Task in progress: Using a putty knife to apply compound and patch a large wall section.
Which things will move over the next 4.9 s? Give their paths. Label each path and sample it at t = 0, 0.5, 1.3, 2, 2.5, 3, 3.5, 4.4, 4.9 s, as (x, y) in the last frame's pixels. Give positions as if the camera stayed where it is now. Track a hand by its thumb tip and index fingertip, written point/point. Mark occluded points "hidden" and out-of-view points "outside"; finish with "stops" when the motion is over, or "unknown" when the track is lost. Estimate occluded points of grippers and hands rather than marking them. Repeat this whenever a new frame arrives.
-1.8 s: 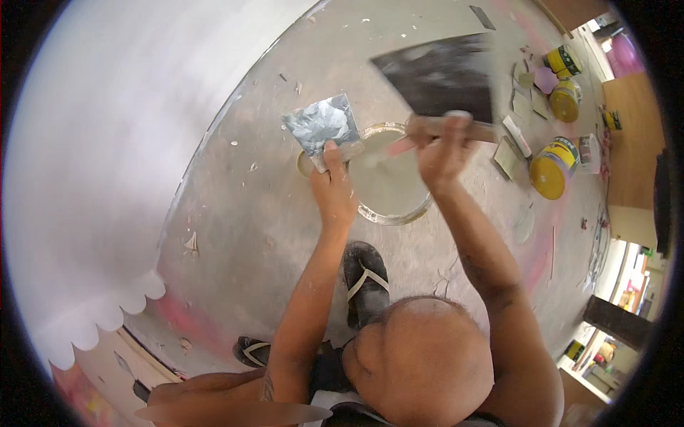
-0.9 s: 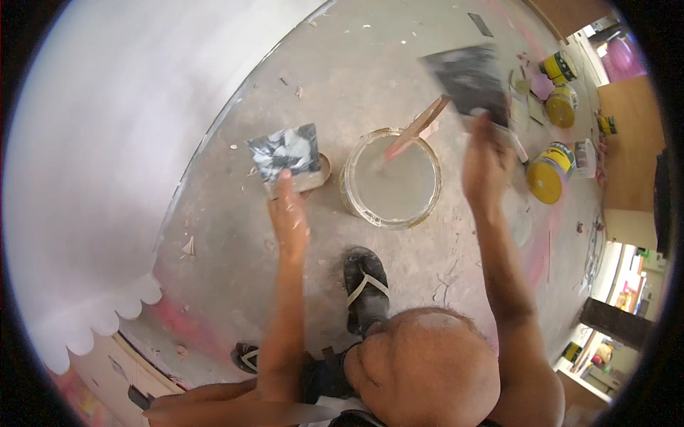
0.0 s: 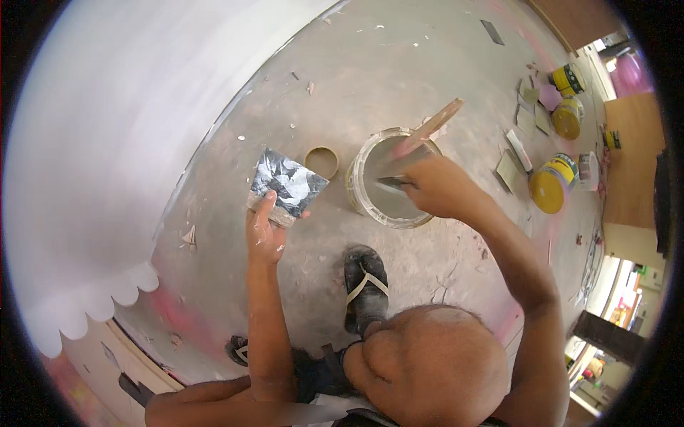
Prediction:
compound-smeared wide putty knife: (284, 186) (306, 193) (382, 185) (332, 156) (316, 186) (253, 228) (242, 200) (131, 248) (174, 330)
dark wide putty knife: (393, 181) (396, 191) (460, 254) (511, 129) (459, 93) (308, 157) (376, 132) (170, 224) (149, 51)
left hand: (275, 195)/(279, 177) (286, 187)/(299, 179) (348, 174)/(371, 167) (305, 186)/(319, 134) (324, 226)/(348, 192) (196, 224)/(232, 202) (185, 204)/(219, 182) (154, 256)/(105, 233) (170, 345)/(185, 327)
right hand: (409, 186)/(409, 185) (409, 199)/(401, 187) (477, 302)/(479, 293) (516, 150)/(517, 124) (484, 115)/(457, 84) (300, 202)/(293, 144) (415, 143)/(365, 129) (182, 215)/(179, 207) (141, 71)/(148, 55)

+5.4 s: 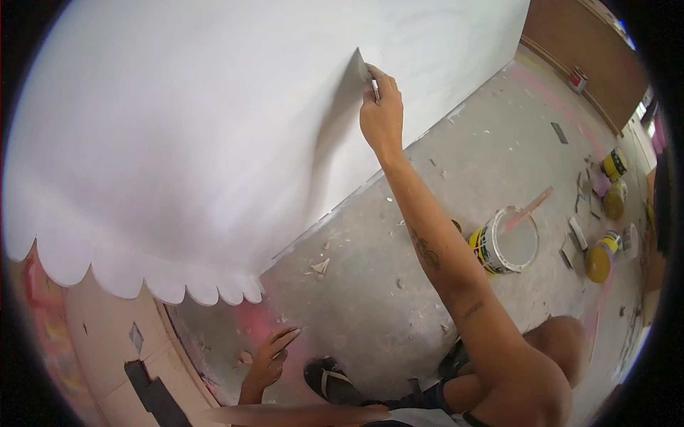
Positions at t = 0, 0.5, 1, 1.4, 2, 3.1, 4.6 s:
compound-smeared wide putty knife: (286, 342) (290, 341) (285, 341) (275, 330) (262, 286) (282, 317) (259, 333)
dark wide putty knife: (364, 70) (342, 75) (208, 187) (208, 231) (278, 288) (387, 75) (213, 234)
left hand: (284, 355)/(298, 333) (292, 351)/(302, 329) (289, 350)/(293, 328) (276, 342)/(272, 322) (232, 289)/(246, 277) (283, 326)/(291, 304) (262, 346)/(254, 333)
right hand: (375, 92)/(372, 67) (350, 102)/(346, 69) (225, 214)/(203, 173) (220, 243)/(196, 222) (282, 288)/(256, 279) (388, 89)/(389, 74) (224, 248)/(206, 224)

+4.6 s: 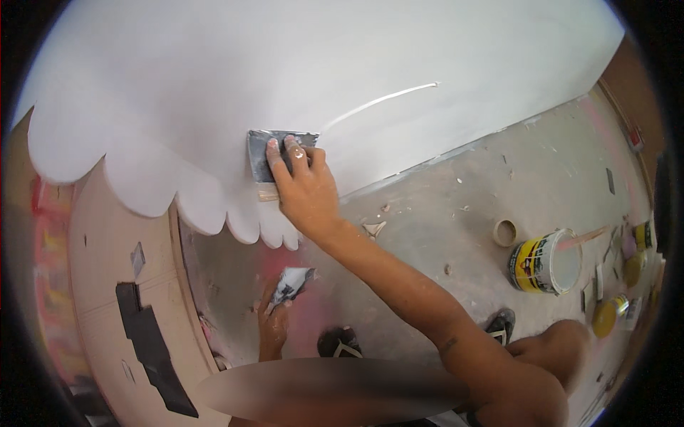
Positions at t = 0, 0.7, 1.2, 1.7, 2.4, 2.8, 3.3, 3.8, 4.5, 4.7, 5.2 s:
compound-smeared wide putty knife: (289, 286) (325, 241) (363, 208) (337, 270) (294, 290) (297, 274) (313, 246) (339, 284) (301, 295) (295, 296) (300, 268)
dark wide putty knife: (278, 158) (359, 228) (409, 202) (501, 81) (343, 116) (289, 172) (355, 252) (406, 177) (384, 106) (317, 148) (321, 204)
left hand: (289, 303)/(282, 285) (293, 228)/(312, 217) (338, 248)/(377, 222) (325, 286)/(347, 263) (295, 303)/(299, 278) (294, 295)/(285, 282) (286, 243)/(304, 233) (301, 259)/(320, 244) (274, 289)/(284, 273) (265, 292)/(280, 277) (285, 274)/(293, 253)
right hand: (286, 178)/(274, 143) (361, 242)/(352, 218) (422, 205)/(410, 193) (499, 92)/(499, 82) (344, 151)/(355, 105) (296, 192)/(286, 161) (343, 263)/(330, 245) (414, 194)/(406, 166) (385, 131)/(401, 95) (321, 176)/(321, 134) (329, 221)/(315, 196)

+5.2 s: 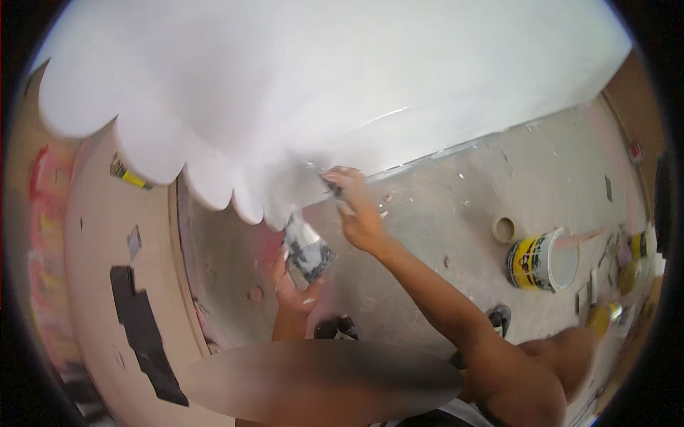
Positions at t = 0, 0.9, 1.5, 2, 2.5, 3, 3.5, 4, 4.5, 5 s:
compound-smeared wide putty knife: (306, 250) (346, 226) (331, 267) (316, 276) (287, 262) (331, 260) (313, 280) (292, 285) (295, 256) (324, 211)
dark wide putty knife: (331, 186) (399, 197) (504, 89) (411, 99) (298, 161) (355, 216) (475, 86) (353, 118) (328, 204) (395, 196)
left hand: (289, 255)/(298, 235) (327, 251)/(354, 229) (320, 278)/(341, 261) (313, 285)/(326, 271) (277, 275)/(280, 262) (307, 255)/(305, 228) (289, 275)/(289, 260) (280, 282)/(268, 266) (295, 263)/(283, 242) (320, 238)/(314, 202)
right hand: (338, 204)/(327, 176) (410, 197)/(396, 185) (501, 100)/(504, 87) (402, 123)/(418, 91) (310, 180)/(303, 149) (372, 219)/(363, 192) (465, 108)/(478, 81) (340, 143)/(363, 104) (323, 223)/(315, 189) (402, 200)/(393, 185)

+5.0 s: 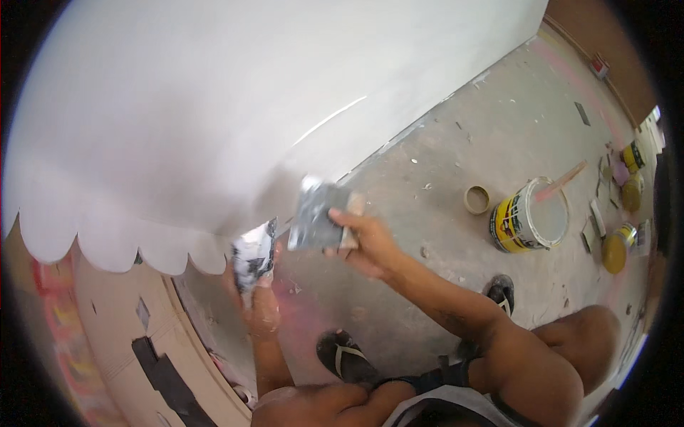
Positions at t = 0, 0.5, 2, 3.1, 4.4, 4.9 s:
compound-smeared wide putty knife: (254, 254) (314, 274) (260, 293) (282, 322) (284, 261) (308, 292)
dark wide putty knife: (323, 216) (415, 91) (274, 286) (281, 149) (310, 244) (420, 90)
left hand: (258, 279)/(244, 249) (308, 295)/(325, 267) (241, 300)/(253, 282) (280, 327)/(255, 313) (281, 274)/(271, 250) (305, 305)/(313, 283)
right hand: (329, 218)/(320, 205) (410, 104)/(410, 95) (272, 287)/(248, 273) (286, 171)/(284, 138) (326, 235)/(313, 227) (412, 101)/(413, 91)

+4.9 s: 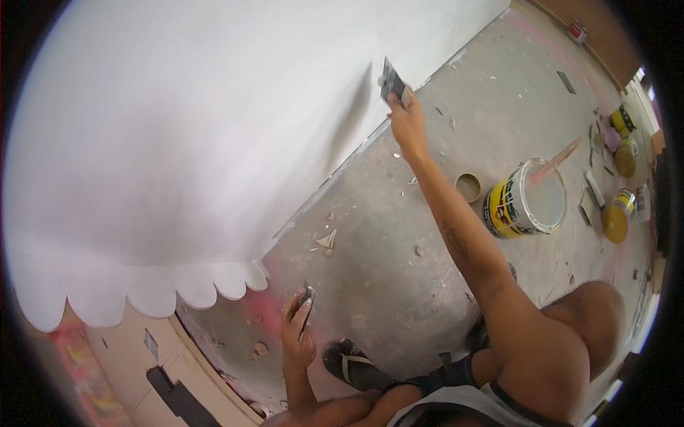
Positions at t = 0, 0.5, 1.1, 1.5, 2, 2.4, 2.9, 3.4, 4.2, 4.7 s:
compound-smeared wide putty knife: (306, 310) (304, 311) (279, 336) (255, 353) (263, 308) (296, 322) (291, 337) (283, 329) (278, 333) (279, 325)
dark wide putty knife: (393, 83) (391, 69) (289, 163) (230, 230) (289, 308) (391, 61) (275, 172) (246, 244) (351, 76) (331, 134)
left hand: (304, 322)/(308, 300) (303, 323)/(307, 304) (286, 341)/(281, 324) (254, 372)/(241, 341) (255, 319)/(255, 299) (284, 331)/(267, 317) (272, 341)/(269, 323) (262, 338)/(266, 321) (247, 338)/(257, 324) (262, 334)/(254, 320)
right hand: (387, 96)/(386, 85) (385, 87)/(385, 74) (284, 187)/(290, 155) (234, 253)/(231, 220) (281, 309)/(260, 297) (390, 84)/(391, 53) (282, 190)/(275, 158) (268, 253)/(246, 231) (355, 101)/(354, 72) (335, 147)/(324, 115)

